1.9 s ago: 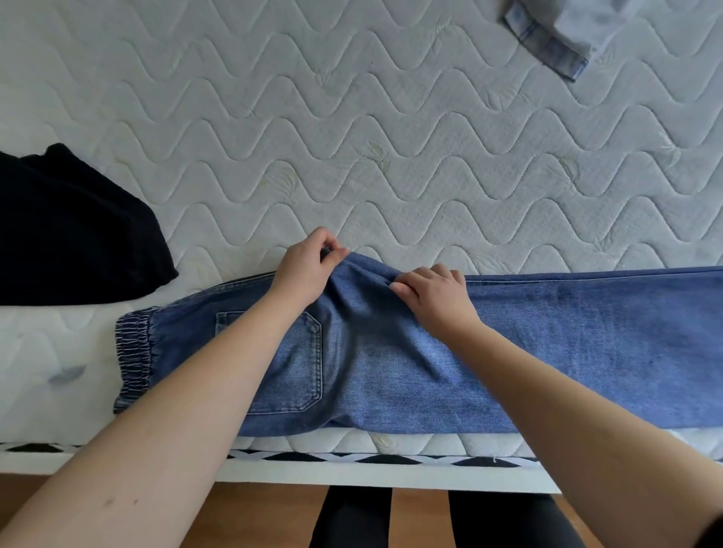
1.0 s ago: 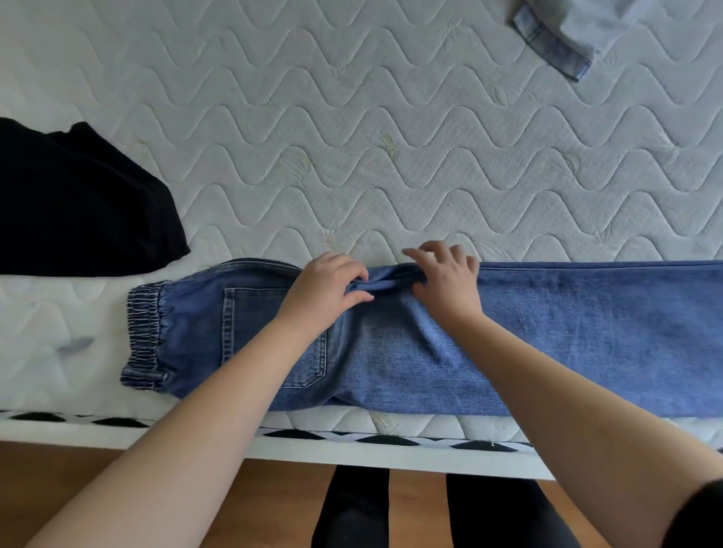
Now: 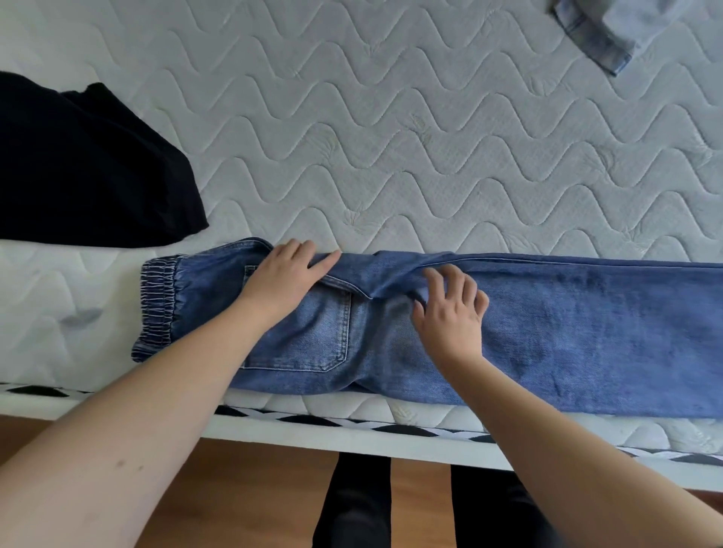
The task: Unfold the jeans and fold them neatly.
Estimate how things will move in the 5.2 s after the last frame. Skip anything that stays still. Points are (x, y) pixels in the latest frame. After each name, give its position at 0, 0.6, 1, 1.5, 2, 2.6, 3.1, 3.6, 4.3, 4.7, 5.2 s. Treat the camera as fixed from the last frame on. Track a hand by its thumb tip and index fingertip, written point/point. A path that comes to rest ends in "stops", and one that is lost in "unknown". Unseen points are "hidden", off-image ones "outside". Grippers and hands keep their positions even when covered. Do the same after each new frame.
blue denim jeans: (441, 331) (441, 331) (444, 330) (454, 331) (451, 331) (452, 324) (452, 324) (452, 324) (549, 343) (511, 334) (401, 331)
left hand: (285, 273)/(328, 248) (269, 254)/(283, 239) (249, 250)/(265, 241) (378, 269)/(376, 239) (366, 306)/(364, 272) (410, 347)/(413, 307) (510, 373)/(514, 339) (672, 334)/(695, 314) outside (667, 233)/(722, 251) (461, 234)/(492, 246)
right hand: (421, 306)/(427, 275) (352, 310)/(356, 271) (357, 316)/(365, 275) (408, 280)/(403, 268) (475, 277)/(480, 242) (488, 316)/(501, 281) (617, 329)/(628, 299) outside outside outside (497, 338)/(491, 299)

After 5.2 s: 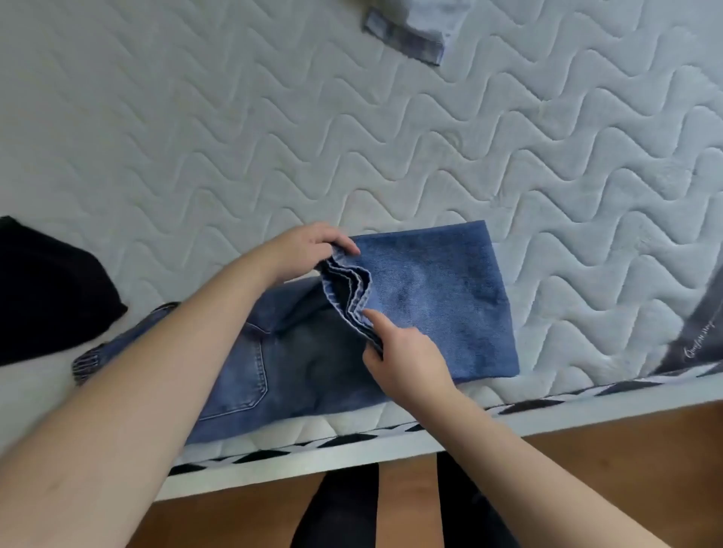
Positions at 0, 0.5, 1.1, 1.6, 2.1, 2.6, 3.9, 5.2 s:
blue denim jeans: (322, 350) (301, 346) (303, 348) (296, 345) (296, 345) (296, 345) (292, 347) (287, 353)
left hand: (322, 255)/(353, 257) (312, 296)/(291, 270) (303, 313)/(297, 273) (337, 379)/(327, 323) (376, 315)/(383, 292) (461, 287)/(461, 245) (326, 369)/(302, 373) (90, 412)/(85, 421)
right hand: (371, 339)/(361, 305) (313, 384)/(316, 348) (354, 411)/(330, 378) (415, 358)/(417, 320) (446, 342)/(452, 304) (455, 358)/(464, 321) (310, 286)/(299, 259) (258, 347)/(267, 311)

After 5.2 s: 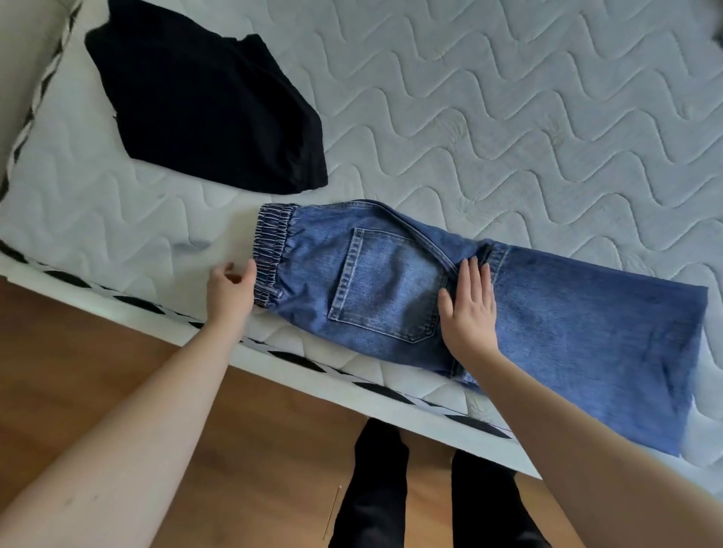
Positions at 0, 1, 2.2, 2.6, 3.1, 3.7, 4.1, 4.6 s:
blue denim jeans: (463, 311) (541, 327) (570, 341) (589, 344) (573, 340) (557, 335) stops
left hand: (254, 260)/(235, 264) (525, 321)/(539, 270) (594, 292)/(593, 250) (621, 324)/(627, 282) (647, 317)/(577, 286) (595, 335)/(612, 294) (520, 324)/(523, 288) (543, 385)/(567, 356)
right hand: (445, 289)/(466, 260) (525, 268)/(496, 261) (682, 346)/(688, 340) outside/(709, 339) (694, 348)/(690, 334) (636, 319)/(665, 289) (651, 345)/(696, 315) (647, 345)/(689, 319)

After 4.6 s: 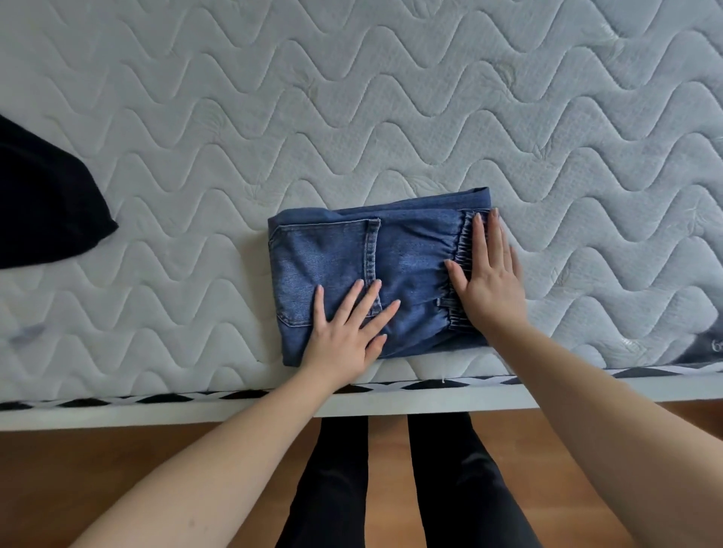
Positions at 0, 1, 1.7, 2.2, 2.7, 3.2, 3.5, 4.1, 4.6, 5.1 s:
blue denim jeans: (384, 280) (389, 280) (406, 292) outside hidden hidden hidden hidden hidden hidden
left hand: (381, 333)/(391, 298) (294, 268)/(272, 258) (311, 297)/(292, 277) (175, 483)/(144, 413) unknown
right hand: (451, 260)/(480, 220) (464, 254)/(487, 249) (490, 285)/(521, 265) outside unknown

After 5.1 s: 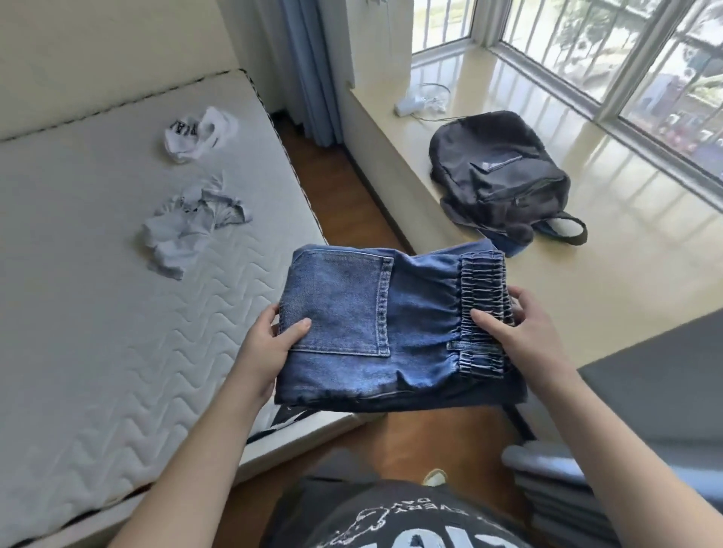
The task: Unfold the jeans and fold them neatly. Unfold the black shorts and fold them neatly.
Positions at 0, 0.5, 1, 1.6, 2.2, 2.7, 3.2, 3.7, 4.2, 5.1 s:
blue denim jeans: (399, 328) (320, 289) (272, 257) (267, 218) (264, 248) (274, 256) (267, 255) stops
left hand: (308, 322)/(300, 303) (237, 304)/(227, 291) (201, 276)/(189, 264) (216, 236)/(210, 228) (221, 259)/(211, 255) (232, 270)/(213, 262) (245, 246)/(234, 236) (255, 262)/(246, 252) (254, 276)/(248, 270) (224, 333)/(210, 313)
right hand: (469, 315)/(489, 290) (370, 260)/(382, 236) (311, 223)/(322, 203) (295, 188)/(303, 177) (289, 229)/(295, 220) (297, 237)/(309, 229) (276, 237)/(274, 223) (286, 248)/(284, 237) (294, 254)/(291, 245) (273, 279)/(274, 262)

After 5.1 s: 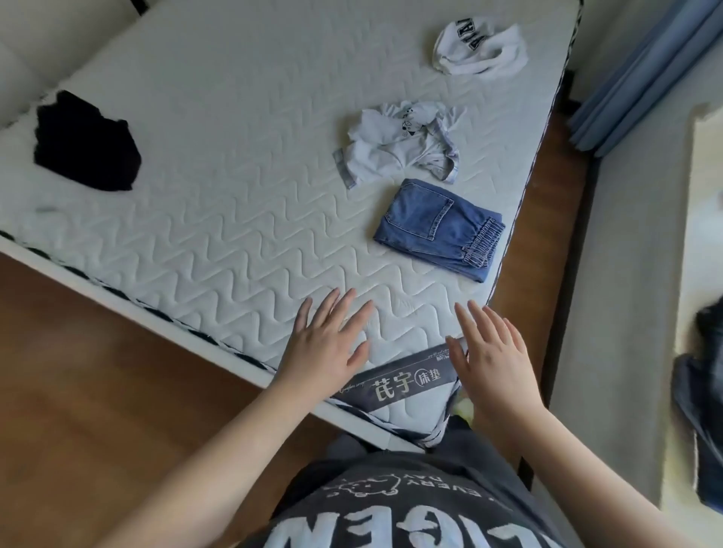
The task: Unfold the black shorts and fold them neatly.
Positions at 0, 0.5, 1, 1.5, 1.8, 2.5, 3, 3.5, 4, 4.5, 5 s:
left hand: (360, 343)/(363, 305) (359, 422)/(356, 370) (294, 522)/(276, 459) outside outside outside outside outside outside outside (84, 176)/(95, 139)
right hand: (451, 336)/(464, 309) (452, 418)/(459, 375) (373, 477)/(375, 424) (99, 534)/(116, 473) (7, 531)/(23, 471) outside outside outside outside outside/(12, 94) (107, 162)/(124, 144)

